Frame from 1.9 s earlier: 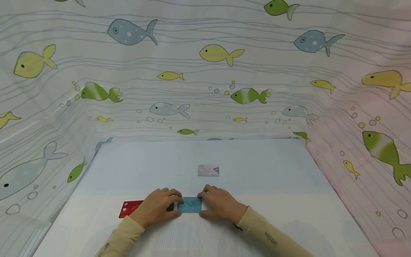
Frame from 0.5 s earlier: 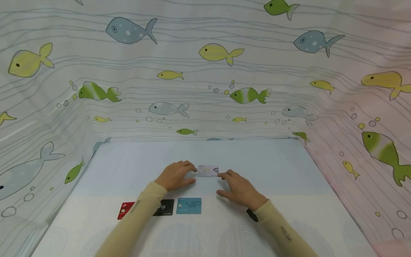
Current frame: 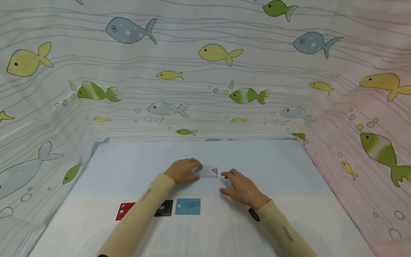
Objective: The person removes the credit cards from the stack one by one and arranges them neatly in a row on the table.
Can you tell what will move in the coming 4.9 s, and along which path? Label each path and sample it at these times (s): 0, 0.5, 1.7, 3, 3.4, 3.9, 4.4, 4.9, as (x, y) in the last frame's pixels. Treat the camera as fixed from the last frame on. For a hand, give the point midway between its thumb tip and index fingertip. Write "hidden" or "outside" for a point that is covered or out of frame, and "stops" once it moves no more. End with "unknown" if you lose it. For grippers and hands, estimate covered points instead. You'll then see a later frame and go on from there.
lavender VIP card: (207, 171) (207, 172) (209, 173) (210, 177) (212, 182) (214, 187) (215, 194) (215, 202)
left hand: (197, 173) (198, 173) (198, 173) (199, 180) (200, 185) (201, 191) (203, 198) (204, 206)
right hand: (217, 184) (217, 180) (211, 176) (213, 179) (215, 184) (218, 190) (218, 196) (219, 204)

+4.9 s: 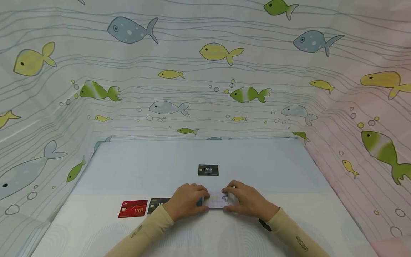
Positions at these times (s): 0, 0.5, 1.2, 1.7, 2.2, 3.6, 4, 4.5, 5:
left hand: (205, 204) (204, 205) (205, 205) (205, 205) (204, 205) (196, 171) stops
right hand: (220, 203) (219, 204) (219, 204) (219, 205) (219, 205) (224, 183) (223, 178) (216, 173) (211, 171)

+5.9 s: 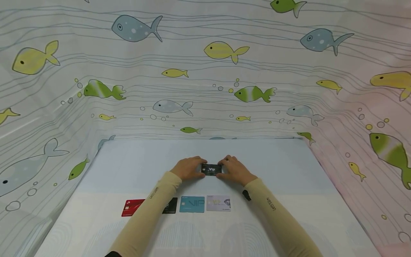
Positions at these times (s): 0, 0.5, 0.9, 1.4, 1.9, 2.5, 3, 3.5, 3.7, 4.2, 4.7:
black VIP card: (211, 170) (211, 170) (211, 169) (212, 169) (213, 172) (218, 181) (222, 183) (226, 186) (228, 188) (231, 189) (233, 189)
left hand: (202, 170) (202, 170) (202, 169) (202, 171) (204, 176) (209, 184) (212, 187) (215, 190) (217, 191) (220, 193) (222, 193)
right hand: (214, 171) (213, 171) (213, 170) (213, 171) (215, 175) (220, 184) (225, 186) (230, 189) (231, 190) (234, 193) (236, 193)

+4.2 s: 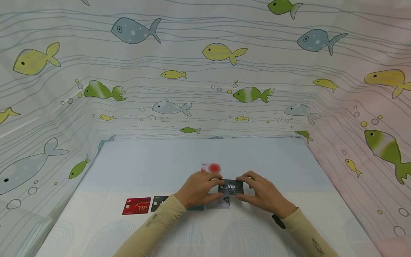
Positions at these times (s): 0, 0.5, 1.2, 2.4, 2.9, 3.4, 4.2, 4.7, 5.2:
black VIP card: (231, 187) (232, 187) (234, 189) (243, 196) stops
left hand: (220, 191) (221, 191) (224, 193) (233, 200) (232, 201) (233, 201) (233, 201) (232, 198) (220, 183)
right hand: (233, 190) (235, 191) (236, 191) (245, 197) (245, 199) (245, 201) (246, 201) (245, 196) (247, 192)

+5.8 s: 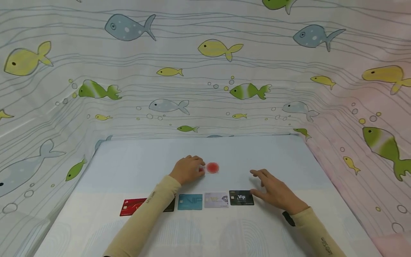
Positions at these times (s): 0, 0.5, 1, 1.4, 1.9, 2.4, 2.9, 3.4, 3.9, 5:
white card with red circles: (209, 168) (209, 168) (209, 168) (209, 168) (209, 169) (209, 169) (209, 171) (210, 171) (212, 172) (223, 180)
left hand: (200, 170) (199, 171) (199, 171) (199, 171) (199, 171) (199, 171) (199, 172) (200, 175) (202, 177) (213, 185)
right hand: (248, 183) (244, 180) (229, 170) (216, 169) (211, 167) (211, 170) (211, 173) (213, 173) (215, 176) (227, 183)

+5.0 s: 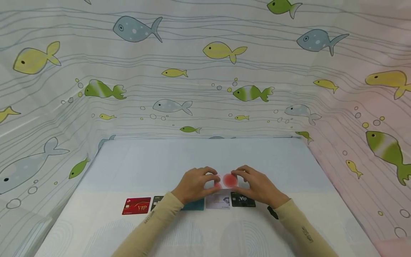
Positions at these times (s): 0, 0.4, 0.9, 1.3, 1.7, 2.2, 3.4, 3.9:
white card with red circles: (226, 181) (232, 183) (239, 186) (245, 187) (253, 189) (262, 192) (268, 199) (268, 199)
left hand: (216, 186) (223, 188) (230, 190) (235, 192) (243, 194) (252, 196) (258, 203) (257, 204)
right hand: (229, 184) (236, 187) (243, 190) (249, 192) (258, 193) (266, 195) (272, 201) (272, 203)

